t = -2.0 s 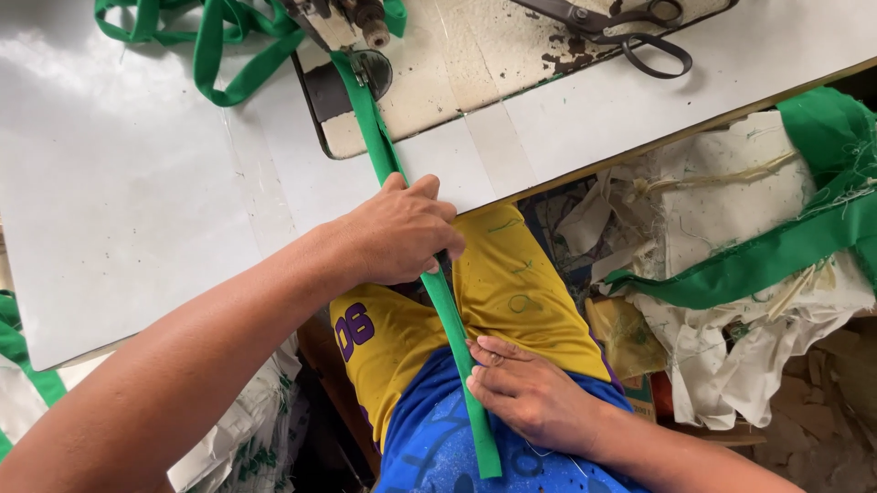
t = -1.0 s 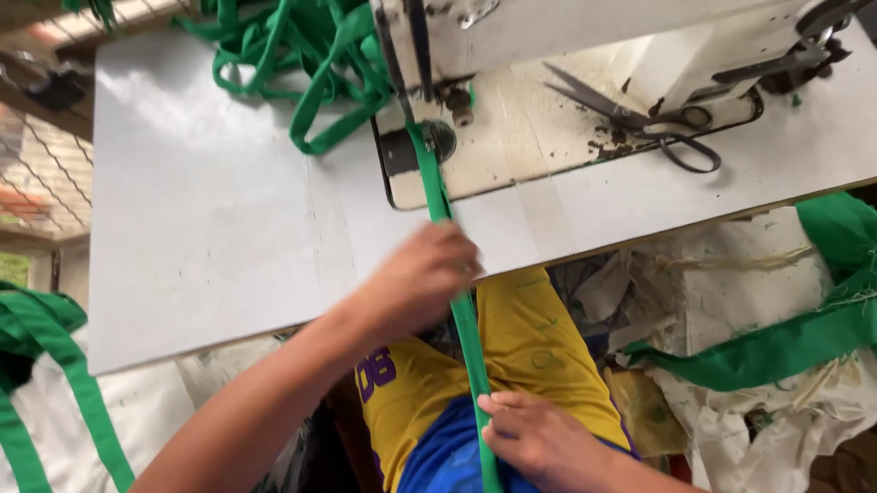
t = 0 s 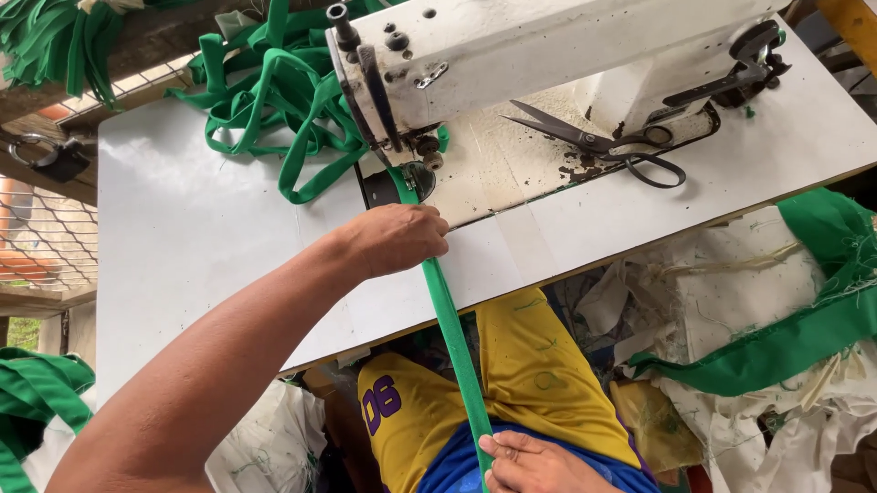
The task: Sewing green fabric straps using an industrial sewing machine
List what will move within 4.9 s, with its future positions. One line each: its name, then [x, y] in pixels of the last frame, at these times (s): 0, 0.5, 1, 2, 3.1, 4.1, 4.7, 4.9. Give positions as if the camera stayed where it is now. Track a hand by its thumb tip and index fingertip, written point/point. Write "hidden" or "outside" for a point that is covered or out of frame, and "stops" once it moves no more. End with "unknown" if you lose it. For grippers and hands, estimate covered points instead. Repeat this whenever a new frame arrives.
narrow folded green strap: [447, 315] [441, 307] [446, 310] [426, 275] [428, 261] [431, 257] [417, 226] [418, 223]
left hand: [416, 237]/[413, 254] [428, 259]/[416, 228] [448, 302]/[435, 261] [419, 233]/[407, 199] [438, 268]/[427, 238] [426, 256]/[420, 233] [406, 194]/[393, 177] [406, 211]/[410, 210]
right hand: [496, 483]/[490, 476] [492, 480]/[476, 458] [493, 492]/[491, 487] [453, 389]/[440, 374] [449, 352]/[441, 334] [442, 293]/[433, 287] [419, 221]/[427, 227] [422, 223]/[427, 225]

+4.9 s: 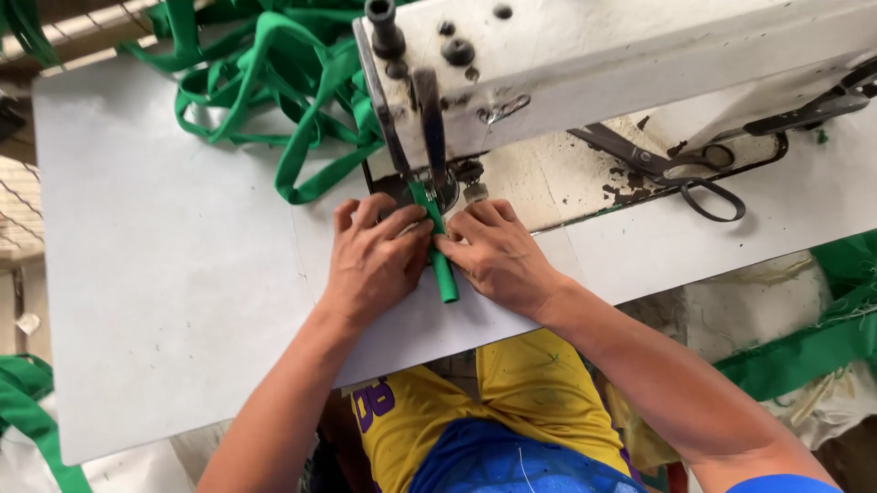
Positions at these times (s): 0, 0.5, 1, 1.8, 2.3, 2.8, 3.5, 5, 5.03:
narrow folded green strap: [438, 246] [427, 218] [431, 223] [435, 227] [435, 231] [439, 236] [423, 215] [424, 225] [425, 225]
left hand: [426, 234]/[431, 231] [424, 259]/[424, 227] [429, 232]/[434, 210] [431, 227]/[438, 211] [430, 230]/[440, 213] [453, 265]/[452, 224] [417, 241]/[432, 231] [426, 246]/[426, 222] [423, 250]/[426, 223]
right hand: [444, 247]/[448, 248] [440, 230]/[447, 234] [453, 217]/[429, 205] [441, 220]/[432, 218] [444, 233]/[436, 222] [449, 236]/[443, 233] [438, 236]/[432, 239] [441, 238]/[440, 239] [440, 238]/[439, 239]

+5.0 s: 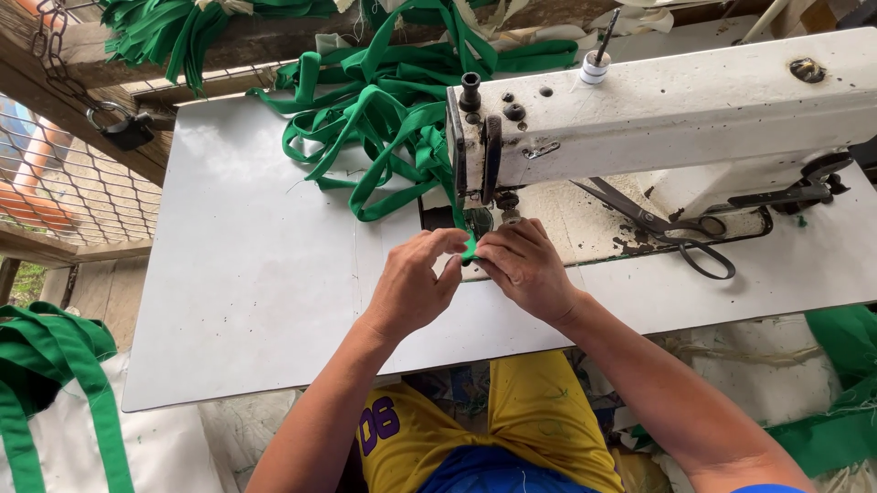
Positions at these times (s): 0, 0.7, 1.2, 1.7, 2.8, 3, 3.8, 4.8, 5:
left hand: [462, 260]/[468, 238] [470, 252]/[472, 244] [471, 252]/[476, 237] [475, 251]/[478, 237] [472, 257]/[479, 246] [471, 262]/[477, 251] [483, 281]/[477, 269] [469, 274]/[471, 265] [465, 273]/[470, 261]
right hand: [476, 255]/[476, 254] [484, 247]/[472, 250] [481, 240]/[477, 238] [485, 240]/[482, 239] [481, 248]/[479, 240] [481, 253]/[476, 244] [483, 294]/[487, 296] [465, 298]/[480, 269] [471, 304]/[479, 259]

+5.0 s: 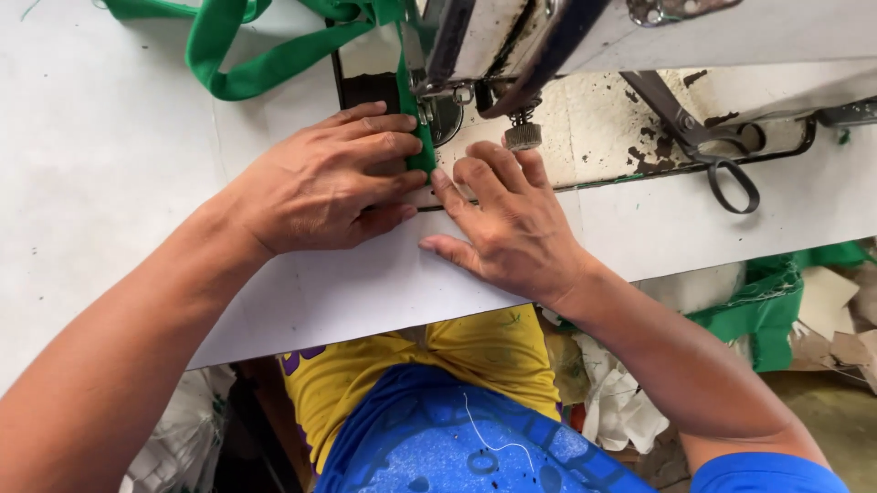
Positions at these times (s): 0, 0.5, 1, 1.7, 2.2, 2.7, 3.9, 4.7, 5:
narrow folded green strap: [417, 123] [405, 72] [409, 40] [413, 62] stops
wide green fabric strip: [733, 318] [733, 318] [733, 318] [733, 318] [688, 334] [736, 340] [638, 345] [494, 395] [459, 459]
left hand: [417, 204]/[425, 182] [405, 136]/[414, 112] [409, 125]/[420, 102] [332, 87]/[328, 78] unknown
right hand: [421, 239]/[437, 173] [429, 245]/[442, 177] [444, 237]/[456, 183] [662, 317]/[661, 324] [673, 341]/[670, 348] [683, 345]/[675, 342] [841, 333]/[828, 286] [478, 393]/[474, 374] [440, 426]/[451, 363]

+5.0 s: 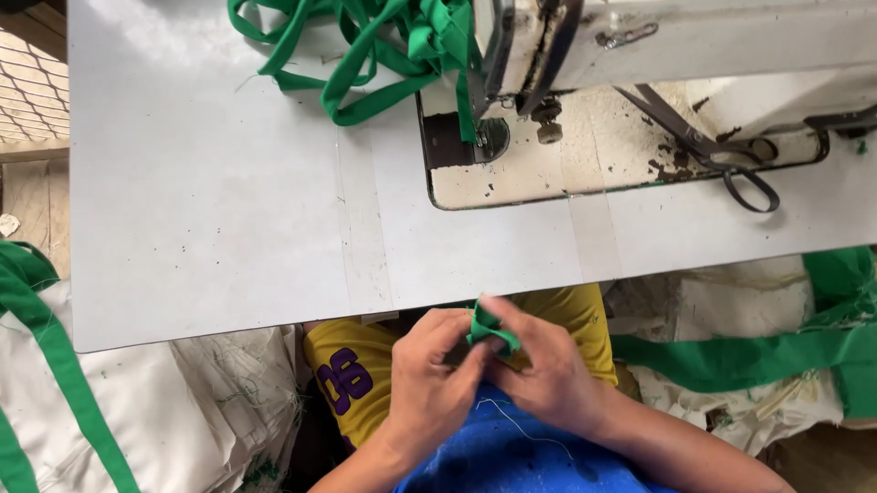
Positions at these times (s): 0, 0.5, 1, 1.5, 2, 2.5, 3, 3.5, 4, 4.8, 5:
wide green fabric strip: [491, 331] [479, 329] [507, 353] [535, 362] [546, 387] [562, 403] [544, 321] [547, 342] [542, 330] [503, 276] [501, 278]
left hand: [492, 343]/[492, 321] [479, 338]/[485, 307] [494, 354]/[496, 333] [524, 360]/[522, 334] [532, 391]/[536, 349] [538, 394]/[540, 364] [507, 315]/[512, 299] [516, 343]/[520, 341] [511, 330]/[508, 336] [495, 277]/[491, 278] [495, 278]/[485, 277]
right hand: [481, 360]/[489, 298] [476, 346]/[482, 341] [515, 379]/[508, 344] [533, 382]/[542, 351] [555, 400]/[538, 373] [570, 384]/[554, 374] [572, 312]/[568, 303] [583, 338]/[575, 334] [571, 314]/[569, 326] [508, 274]/[520, 292] [508, 271]/[520, 293]

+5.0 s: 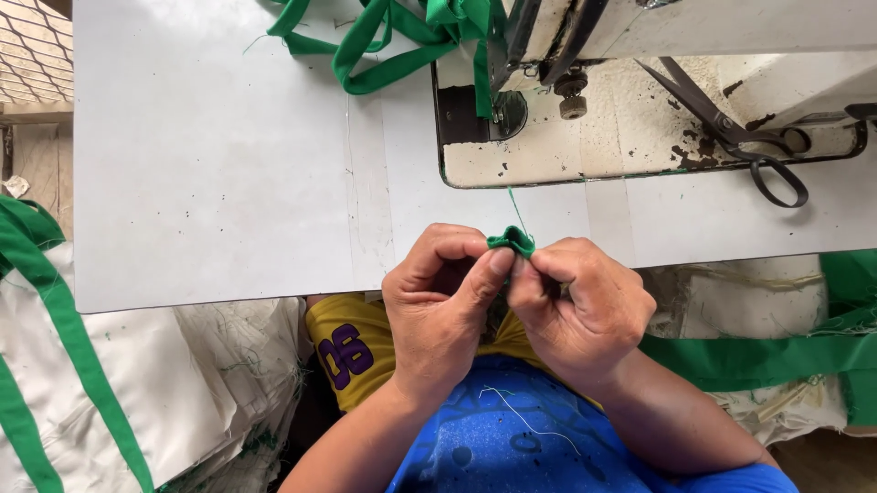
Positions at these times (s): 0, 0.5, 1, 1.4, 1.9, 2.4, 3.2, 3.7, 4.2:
wide green fabric strip: [513, 244] [490, 239] [479, 231] [477, 258] [462, 283] [453, 293] [452, 317] [460, 307] [425, 329]
left hand: [504, 251]/[494, 250] [483, 245]/[485, 249] [468, 246]/[479, 245] [481, 304]/[463, 252] [450, 264]/[449, 256] [445, 271]/[438, 263] [427, 276]/[428, 263] [446, 282]/[442, 266] [361, 365]/[362, 342]
right hand: [519, 245]/[529, 269] [505, 237]/[503, 256] [480, 240]/[478, 237] [493, 263]/[484, 257] [489, 302]/[508, 279] [456, 338]/[450, 327] [470, 312]/[466, 312] [478, 334]/[477, 322] [381, 290]/[403, 301]

